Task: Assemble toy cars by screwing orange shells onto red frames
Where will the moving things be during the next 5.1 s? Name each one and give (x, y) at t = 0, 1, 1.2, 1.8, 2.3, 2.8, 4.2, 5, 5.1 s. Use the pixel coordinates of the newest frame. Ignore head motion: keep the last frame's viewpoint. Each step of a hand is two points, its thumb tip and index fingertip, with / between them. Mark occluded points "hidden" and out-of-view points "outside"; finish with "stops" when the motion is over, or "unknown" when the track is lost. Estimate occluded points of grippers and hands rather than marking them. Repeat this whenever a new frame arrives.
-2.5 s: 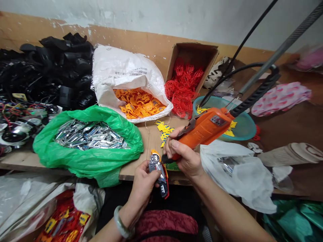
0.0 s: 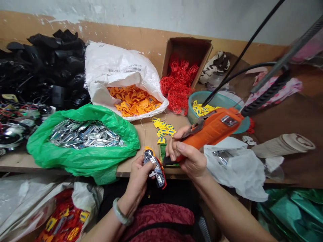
orange electric screwdriver: hidden hidden (189, 124) (184, 108) (180, 77) stops
orange, red and yellow toy car: (155, 168) (155, 169) (155, 169) (144, 167) (128, 177) (106, 192) (122, 177) stops
left hand: (156, 163)/(155, 159) (157, 162)/(155, 161) (159, 162)/(156, 161) (138, 169)/(142, 157) (122, 172)/(129, 160) (102, 186)/(110, 177) (120, 172)/(124, 164) stops
right hand: (177, 144)/(177, 138) (166, 149)/(168, 145) unknown

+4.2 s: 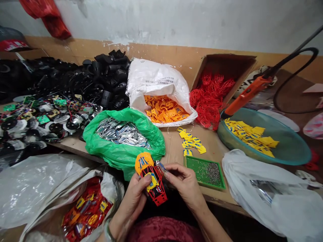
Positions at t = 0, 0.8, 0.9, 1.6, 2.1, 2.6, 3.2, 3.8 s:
orange electric screwdriver: (247, 96) (247, 96) (247, 96) (247, 96) (247, 96) (259, 116) (302, 143) (271, 151)
orange, red and yellow toy car: (151, 178) (151, 178) (151, 178) (162, 173) (172, 178) (175, 184) (178, 186) (179, 180)
silver side trim piece: (160, 166) (159, 171) (159, 171) (170, 168) (174, 174) (183, 183) (185, 184) (179, 174)
left hand: (152, 173)/(152, 167) (153, 175)/(153, 168) (153, 175)/(153, 167) (166, 172)/(163, 161) (180, 175)/(175, 168) (187, 187)/(179, 172) (189, 189)/(181, 175) (184, 172)/(183, 172)
right hand: (164, 174)/(162, 170) (163, 178)/(158, 176) (163, 179)/(157, 176) (174, 179)/(169, 173) (197, 178)/(203, 159) (221, 128)/(234, 120) (226, 143)/(230, 138) (217, 151)/(219, 148)

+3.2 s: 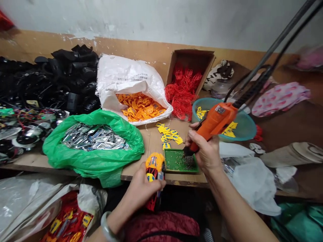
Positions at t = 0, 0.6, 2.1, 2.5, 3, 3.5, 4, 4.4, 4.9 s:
orange electric screwdriver: (213, 124) (206, 136) (202, 126) (199, 126) (197, 129) (209, 131) (208, 134) (207, 134) (224, 131)
silver side trim piece: (161, 177) (155, 168) (157, 172) stops
left hand: (164, 180)/(158, 169) (159, 166)/(160, 166) stops
right hand: (189, 132)/(193, 127) (186, 140)/(187, 137) (179, 135)/(178, 130) (176, 136)/(177, 131) (169, 142)/(171, 139) (186, 136)/(188, 133) (187, 138)/(190, 135) (187, 138)/(189, 135) (194, 141)/(195, 135)

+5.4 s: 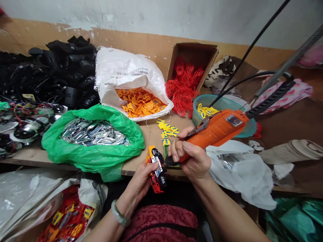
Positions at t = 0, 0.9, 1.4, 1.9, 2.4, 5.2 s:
orange electric screwdriver: (215, 132) (211, 134) (203, 116) (206, 87) stops
orange, red and yellow toy car: (156, 169) (156, 169) (150, 163) (153, 161) (147, 166) hidden
silver side trim piece: (158, 167) (158, 167) (153, 159) (161, 158) hidden hidden
left hand: (161, 162)/(160, 161) (161, 162)/(161, 160) (158, 159)/(151, 154) (146, 156)/(149, 152) (143, 169)/(141, 163) unknown
right hand: (184, 143)/(184, 139) (177, 149)/(177, 146) (183, 133)/(191, 123) (160, 162)/(157, 154) (143, 180)/(147, 155) (177, 103)/(180, 102)

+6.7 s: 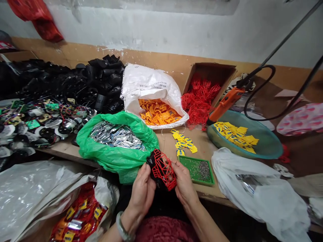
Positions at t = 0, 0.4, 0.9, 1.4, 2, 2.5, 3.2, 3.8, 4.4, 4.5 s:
black toy car chassis: (159, 171) (156, 169) (155, 168) (157, 169) (161, 169) (160, 164) (159, 172) (163, 182) (162, 186) (162, 187)
red lattice car frame: (164, 168) (159, 168) (155, 164) (157, 167) (161, 168) (161, 163) (159, 171) (164, 183) (163, 188) (163, 189)
orange car hood shell: hidden hidden hidden hidden hidden hidden (160, 141) (164, 161) (173, 166) (172, 168)
left hand: (152, 162)/(156, 158) (160, 163)/(155, 157) (156, 159)/(156, 157) (160, 158)/(157, 157) (164, 164)/(163, 162) (162, 161)/(164, 160) (162, 160)/(163, 162) (170, 166)/(167, 160) (170, 173)/(168, 167) (172, 174)/(169, 168)
right hand: (169, 160)/(168, 163) (166, 164)/(162, 162) (158, 184)/(162, 170) (164, 187)/(164, 171) (168, 116)/(168, 114) (165, 114)/(167, 111) (168, 140)/(161, 139) (172, 167)/(170, 169) (175, 159)/(175, 157) (175, 162)/(174, 159)

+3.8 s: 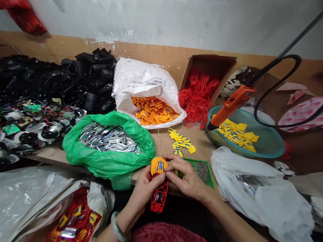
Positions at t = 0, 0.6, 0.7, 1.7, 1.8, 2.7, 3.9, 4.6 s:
black toy car chassis: (158, 190) (157, 195) (157, 196) (156, 215) (156, 217) (160, 202) (159, 207) (157, 184)
red lattice car frame: (159, 191) (158, 197) (158, 198) (149, 211) (149, 214) (149, 195) (148, 198) (151, 186)
orange car hood shell: (159, 166) (169, 172) (168, 175) (163, 180) (162, 182) (164, 174) (168, 180) (163, 164)
left hand: (165, 172)/(163, 164) (166, 181)/(164, 172) (167, 182)/(165, 173) (155, 182)/(162, 191) (156, 182)/(167, 201) (160, 209)/(164, 173) (159, 210)/(161, 179) (153, 188)/(160, 162)
right hand: (168, 172)/(166, 175) (171, 164)/(171, 161) (171, 167)/(171, 163) (166, 186)/(160, 169) (163, 185)/(160, 177) (169, 171)/(160, 175) (165, 186)/(159, 180) (175, 163)/(170, 173)

